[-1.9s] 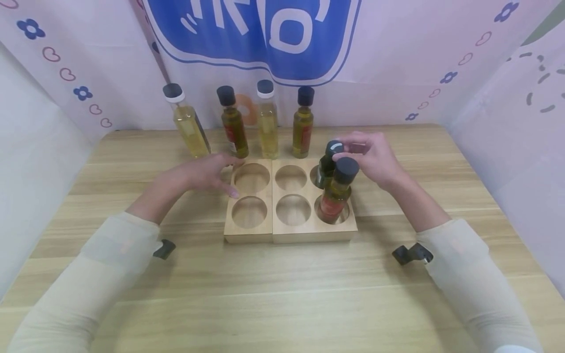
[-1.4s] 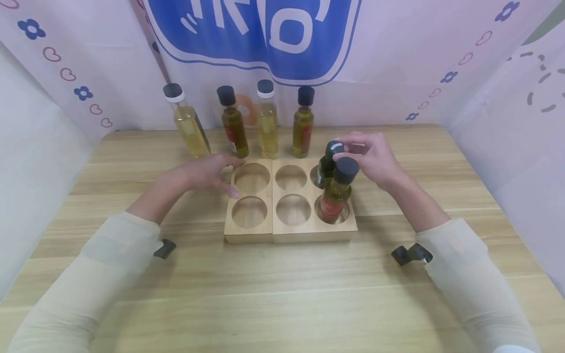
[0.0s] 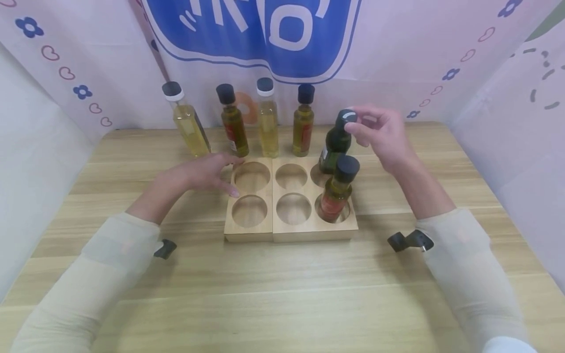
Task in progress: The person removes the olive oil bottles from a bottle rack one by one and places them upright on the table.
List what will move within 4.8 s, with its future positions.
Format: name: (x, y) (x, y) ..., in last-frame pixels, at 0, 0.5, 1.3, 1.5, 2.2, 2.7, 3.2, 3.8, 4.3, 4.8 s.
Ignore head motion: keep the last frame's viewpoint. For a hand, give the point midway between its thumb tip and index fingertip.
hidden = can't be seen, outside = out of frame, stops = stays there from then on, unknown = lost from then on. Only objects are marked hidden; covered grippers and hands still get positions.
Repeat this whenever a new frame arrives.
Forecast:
small dark green olive oil bottle: (337, 143) (343, 130) (336, 115) (335, 122) (329, 127) stops
right hand: (336, 121) (347, 107) (338, 93) (334, 100) (327, 106) (329, 107) (330, 107) (338, 103) (339, 110) (341, 127)

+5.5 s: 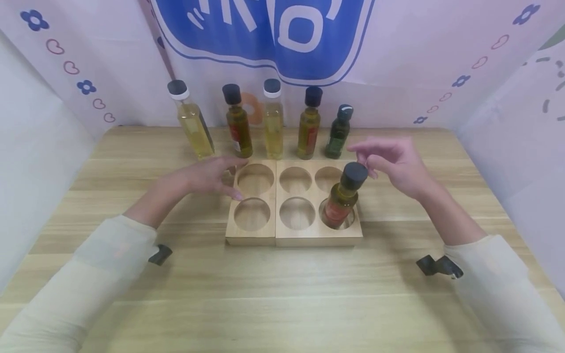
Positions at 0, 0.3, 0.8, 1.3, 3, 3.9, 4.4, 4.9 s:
olive oil bottle with red label and black cap: (343, 197) (343, 197) (343, 197) (343, 197) hidden (390, 141) (383, 136) (376, 133)
right hand: (348, 156) (344, 169) (340, 182) (340, 180) unknown

